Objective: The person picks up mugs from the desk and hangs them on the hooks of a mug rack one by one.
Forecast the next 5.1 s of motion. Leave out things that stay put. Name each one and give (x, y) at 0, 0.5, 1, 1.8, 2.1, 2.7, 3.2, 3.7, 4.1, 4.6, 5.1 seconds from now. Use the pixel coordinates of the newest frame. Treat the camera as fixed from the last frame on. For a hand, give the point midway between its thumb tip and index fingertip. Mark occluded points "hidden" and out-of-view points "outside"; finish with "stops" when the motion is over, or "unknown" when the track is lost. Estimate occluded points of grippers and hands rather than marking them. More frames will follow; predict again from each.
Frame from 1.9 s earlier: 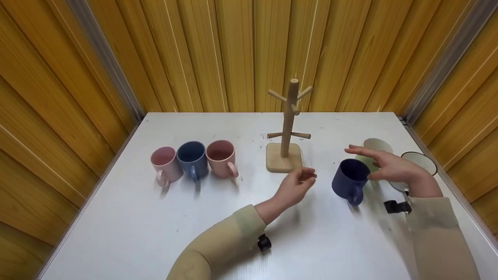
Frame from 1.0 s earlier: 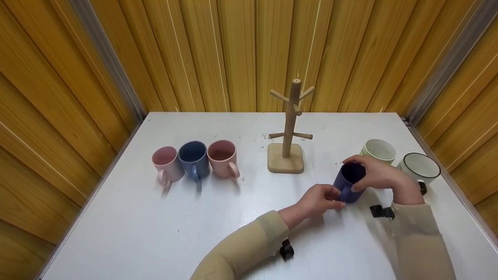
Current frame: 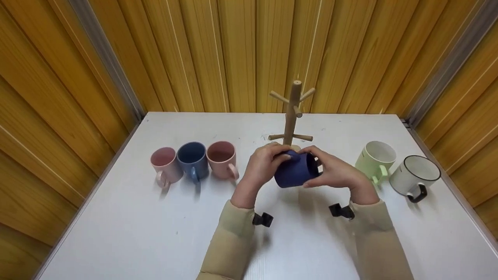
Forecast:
dark navy mug: (296, 170) (276, 156) (278, 153) (280, 151) (280, 151) (279, 145) stops
left hand: (296, 155) (266, 139) (266, 148) (267, 148) (269, 147) (273, 142) (274, 142) (272, 139) (272, 134) (280, 141) (291, 152)
right hand: (305, 172) (285, 155) (288, 154) (288, 156) (288, 156) (312, 139) (311, 144) (302, 154) (291, 156) (290, 157) (309, 153)

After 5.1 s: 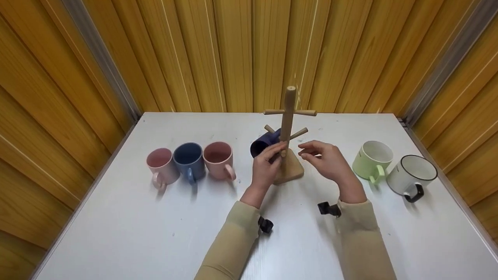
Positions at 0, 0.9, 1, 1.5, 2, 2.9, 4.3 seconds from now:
light green ribbed mug: (373, 161) (373, 161) (373, 161) (365, 164) (333, 169) (297, 174) (286, 170)
left hand: (288, 152) (289, 151) (289, 151) (290, 152) (290, 151) (292, 181) (278, 172)
right hand: (306, 154) (380, 154) (381, 155) (374, 158) (345, 167) (314, 168) (301, 164)

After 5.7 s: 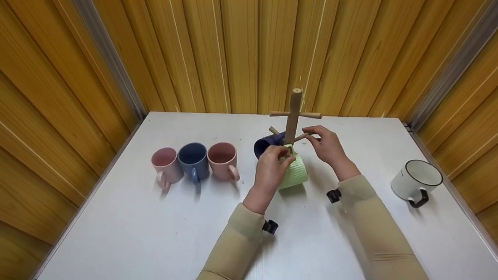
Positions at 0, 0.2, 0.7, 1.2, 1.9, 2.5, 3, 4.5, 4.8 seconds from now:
white mug with black rim and handle: (416, 181) (416, 181) (416, 181) (416, 181) (416, 181) (416, 181) (416, 181) (402, 183) (379, 184)
left hand: (295, 157) (294, 156) (284, 150) (279, 142) (279, 132) (301, 157) stops
right hand: (309, 135) (309, 136) (314, 145) (312, 154) (298, 160) (303, 163) (356, 157) (415, 181) (389, 181)

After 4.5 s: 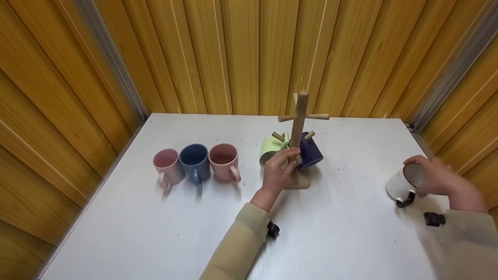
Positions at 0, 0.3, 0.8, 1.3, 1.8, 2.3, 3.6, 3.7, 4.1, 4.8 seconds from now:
white mug with black rim and handle: (405, 184) (381, 185) (342, 187) (318, 182) (308, 179) (300, 176) (297, 175) stops
pink mug: (224, 162) (224, 162) (224, 162) (224, 162) (224, 162) (224, 162) (224, 162) (224, 162) (224, 162) (234, 159)
left hand: (303, 159) (303, 158) (299, 161) (311, 187) (300, 183) (292, 176) (270, 176) (261, 176) (244, 179) (229, 164)
right hand: (417, 182) (391, 182) (358, 180) (333, 174) (322, 173) (314, 175) (314, 176) (314, 175) (316, 172) (312, 160)

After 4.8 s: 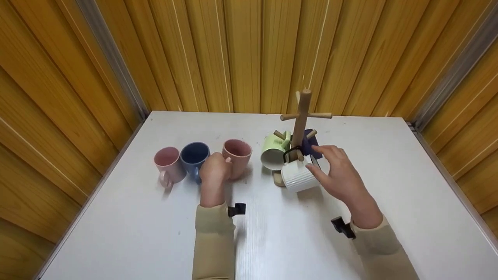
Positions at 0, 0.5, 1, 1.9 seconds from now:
pink mug: (237, 158) (246, 167) (260, 161) (283, 141)
left hand: (231, 163) (241, 164) (259, 146) (270, 137)
right hand: (314, 159) (260, 167) (265, 163) (299, 138)

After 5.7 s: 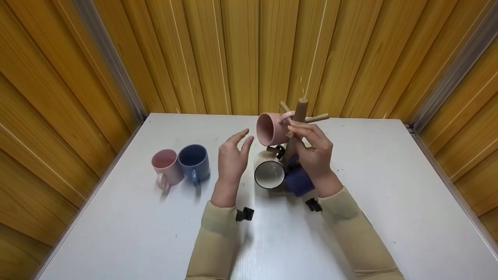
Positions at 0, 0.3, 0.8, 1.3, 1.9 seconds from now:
slate blue mug: (194, 163) (194, 163) (195, 161) (195, 162) (205, 162)
left hand: (253, 134) (214, 143) (200, 176) (196, 178) (198, 157)

